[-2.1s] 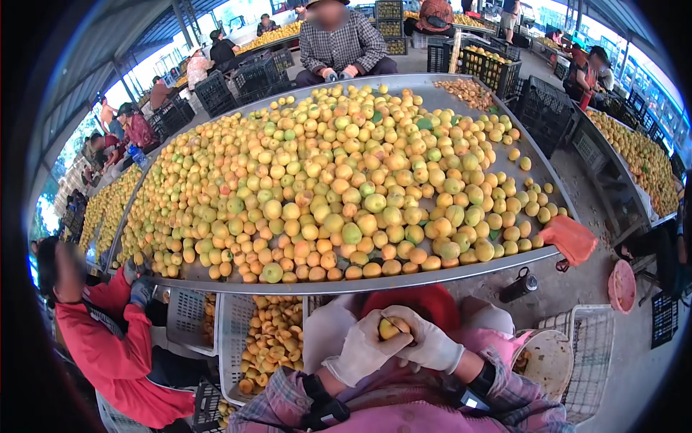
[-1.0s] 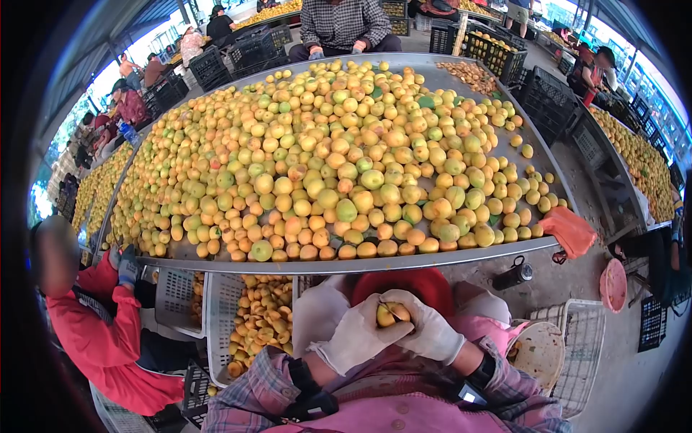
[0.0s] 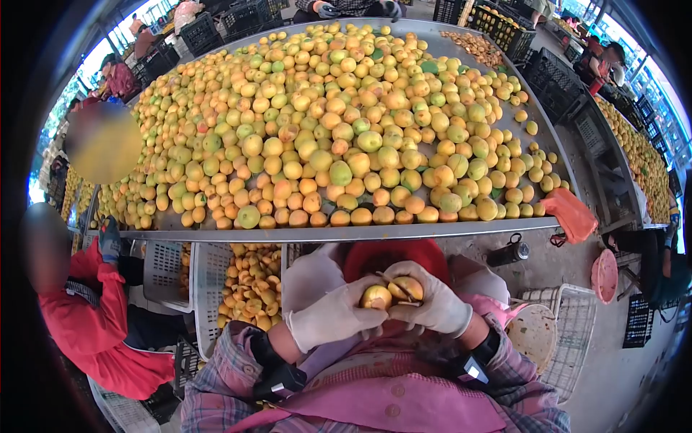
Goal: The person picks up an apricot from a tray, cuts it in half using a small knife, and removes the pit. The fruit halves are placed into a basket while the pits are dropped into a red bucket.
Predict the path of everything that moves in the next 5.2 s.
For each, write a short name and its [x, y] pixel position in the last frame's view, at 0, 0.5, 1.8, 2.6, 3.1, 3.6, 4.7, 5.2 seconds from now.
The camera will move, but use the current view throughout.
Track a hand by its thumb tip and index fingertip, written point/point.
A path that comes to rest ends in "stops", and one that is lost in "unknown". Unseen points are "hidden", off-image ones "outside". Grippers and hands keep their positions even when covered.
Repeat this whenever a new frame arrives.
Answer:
small curved knife with red handle: hidden [376, 307] [534, 281] [503, 283] [494, 256] [484, 249] [427, 275] [453, 260]
orange-yellow apricot: [390, 293] [353, 300] [405, 288] [408, 299] [413, 305] [418, 312] [284, 288] hidden
left hand: [386, 321]/[390, 297] [351, 311]/[356, 300] [427, 307]/[427, 283] [434, 312]/[422, 294] [436, 327]/[430, 306] [437, 336]/[429, 303] [282, 298]/[280, 271] [261, 273]/[267, 266]
right hand: [392, 316]/[387, 276] [369, 328]/[358, 277] [513, 258]/[491, 287] [455, 275]/[460, 302] [471, 255]/[471, 284] [486, 226]/[480, 265] [413, 271]/[406, 265] [448, 247]/[434, 249]

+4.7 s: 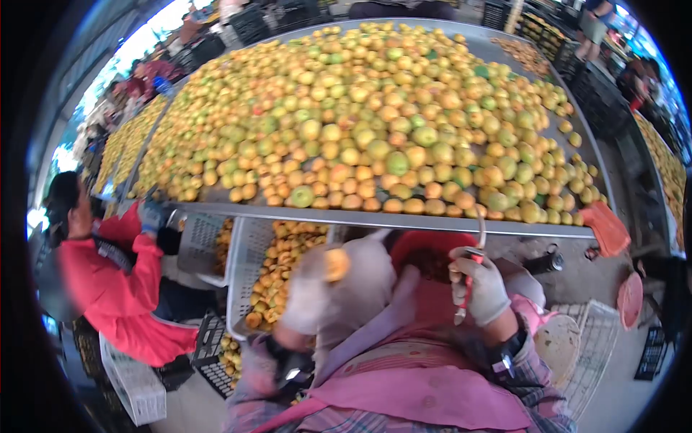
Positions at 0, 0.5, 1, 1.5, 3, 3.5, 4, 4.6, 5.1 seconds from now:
small curved knife with red handle: [474, 265] [497, 254] [547, 265] [561, 268] [508, 279] [490, 270] [474, 271] [480, 259] [481, 259]
yellow-green apricot: hidden hidden hidden hidden [456, 267] [455, 273] [448, 278] [452, 261] [460, 258]
left hand: [333, 274]/[333, 248] [313, 248]/[318, 244] [468, 190]/[465, 176] [475, 188]/[472, 162] [463, 296]/[465, 234] [458, 306]/[470, 243] [456, 307]/[461, 246] [466, 283]/[460, 244] [481, 280]/[463, 242]
right hand: [461, 259]/[454, 253] [495, 240]/[481, 242] [559, 257]/[544, 260] [574, 264]/[553, 270] [515, 283]/[487, 260] [498, 279]/[474, 242] [466, 280]/[471, 237] [472, 267]/[483, 223] [495, 254]/[479, 293]

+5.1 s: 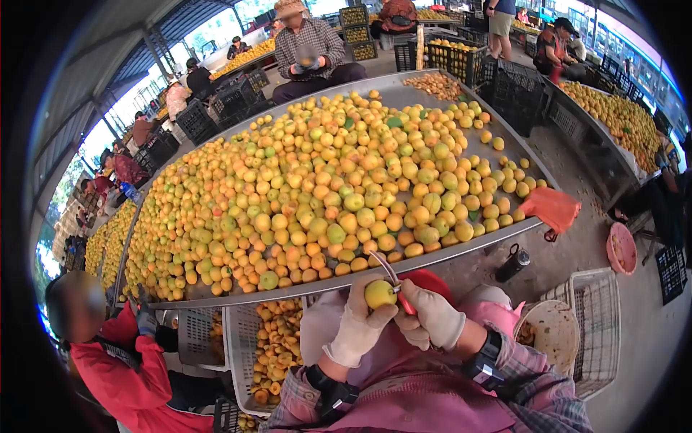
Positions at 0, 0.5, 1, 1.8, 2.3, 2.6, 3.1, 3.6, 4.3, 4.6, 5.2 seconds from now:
small curved knife with red handle: [399, 290] [426, 291] [412, 308] [416, 300] [424, 304] [426, 302] [424, 300] [422, 303] [425, 308] [422, 312] [420, 315]
yellow-green apricot: [381, 294] [372, 293] [382, 297] [394, 284] [401, 292] [404, 288] [400, 286] [397, 287] [399, 298] stops
left hand: [401, 306]/[382, 281] [377, 306]/[376, 276] [393, 310]/[389, 282] [403, 298]/[401, 273] [413, 308]/[404, 275] [409, 303]/[405, 275] [411, 301]/[401, 277] [405, 298]/[395, 270] [423, 319]/[397, 277] [420, 317]/[394, 282] [418, 308]/[395, 287]
right hand: [409, 283]/[409, 316] [418, 301]/[411, 300] [407, 319]/[409, 308] [411, 310]/[413, 301] [413, 313]/[417, 301] [415, 311]/[419, 300] [414, 307]/[417, 297] [409, 310]/[413, 297] [408, 323]/[412, 308] [404, 325]/[409, 311] [399, 314]/[398, 273]

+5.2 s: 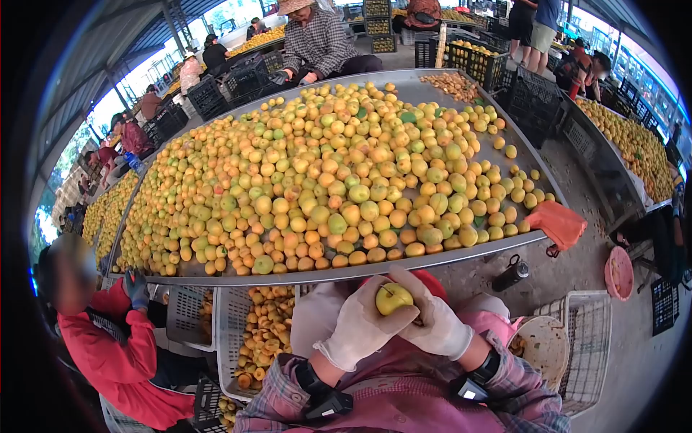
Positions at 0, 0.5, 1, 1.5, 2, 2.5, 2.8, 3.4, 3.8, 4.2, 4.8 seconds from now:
small curved knife with red handle: [417, 319] [411, 321] [406, 322] [401, 324] [451, 292] [483, 289] [491, 300] [496, 292] [506, 299] [498, 311] [488, 298]
yellow-green apricot: [394, 299] [390, 322] [392, 327] [381, 312] [361, 304] [388, 312] [391, 312] [396, 319] [400, 319] [399, 321] [397, 330]
left hand: [416, 313]/[394, 287] [414, 329]/[398, 309] [411, 339]/[400, 316] [381, 331]/[389, 316] [364, 310]/[367, 290] [386, 329]/[403, 296] [399, 331]/[404, 293] [388, 330]/[410, 299] [378, 323]/[419, 304] [388, 331]/[413, 298] [393, 323]/[414, 311]
right hand: [395, 316]/[399, 273] [393, 345]/[378, 306] [397, 349]/[378, 312] [392, 334]/[387, 298] [432, 281]/[430, 293] [458, 269]/[457, 289] [463, 277]/[458, 296] [485, 267]/[467, 293] [495, 270]/[473, 300] [447, 299]/[462, 303] [472, 281]/[459, 301]

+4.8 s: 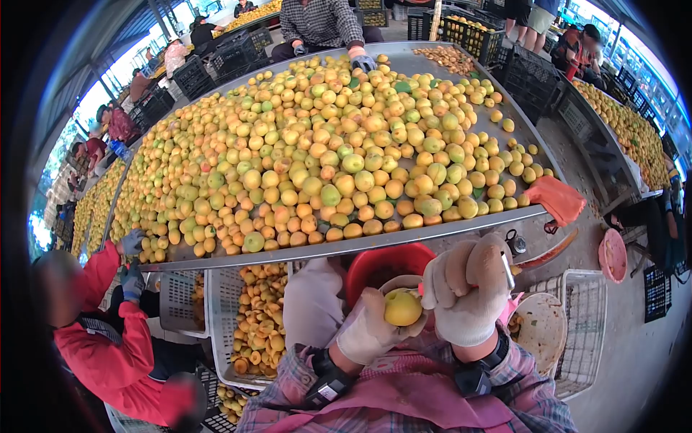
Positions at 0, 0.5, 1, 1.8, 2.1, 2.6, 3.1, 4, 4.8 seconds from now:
small curved knife with red handle: [508, 271] [496, 272] [463, 279] [420, 321] [487, 259] [504, 292] [469, 331] [448, 272] [380, 326]
yellow-green apricot: [401, 307] [393, 315] [395, 321] [397, 313] [398, 309] [391, 318] [392, 326] [391, 321] [389, 318]
left hand: [398, 300]/[419, 287] [400, 311]/[405, 306] [403, 328]/[405, 303] [406, 320]/[407, 303] [402, 297]/[417, 299] [399, 319]/[402, 303] [394, 308]/[407, 295] [396, 327]/[396, 295] [398, 320]/[396, 305]
right hand: [492, 250]/[476, 274] [437, 289]/[453, 287] [409, 278]/[421, 292] [386, 322]/[402, 324] [446, 259]/[449, 285] [492, 283]/[466, 308] [411, 329]/[424, 332] [389, 302]/[391, 290] [351, 326]/[373, 327]

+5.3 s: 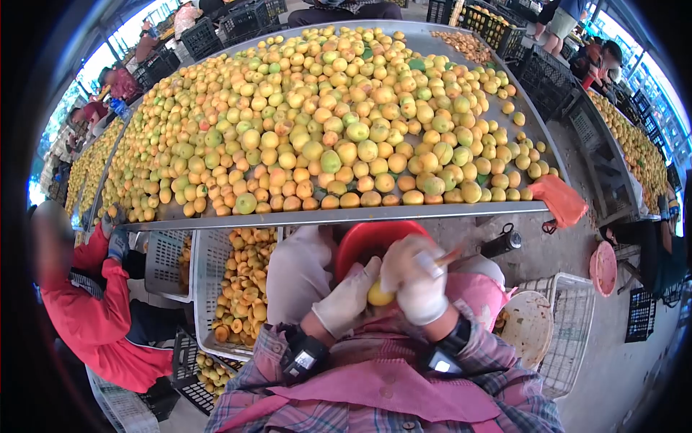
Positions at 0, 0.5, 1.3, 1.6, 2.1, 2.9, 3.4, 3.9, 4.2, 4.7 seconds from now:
small curved knife with red handle: [437, 263] [452, 251] [414, 255] [428, 254] [431, 259] [449, 244] [506, 242] [529, 273] [530, 276] [536, 272]
yellow-green apricot: [379, 293] [374, 272] [390, 265] [398, 263] [399, 275] [402, 263] [398, 265] [400, 272] [397, 281] [396, 288]
left hand: [387, 293]/[390, 274] [386, 300]/[381, 253] [398, 286]/[397, 243] [407, 279]/[403, 248] [407, 286]/[402, 265] [413, 283]/[406, 240] [409, 283]/[411, 246] [414, 299]/[415, 251] [407, 307]/[418, 263] [405, 317]/[422, 274]
right hand: [389, 263]/[392, 268] [456, 222]/[431, 230] [393, 251]/[383, 250] [408, 246]/[394, 251] [408, 263]/[392, 263] [441, 243]/[428, 223] [480, 224]/[471, 225] [511, 252]/[486, 265] [523, 281]/[482, 283] [533, 279]/[492, 290]

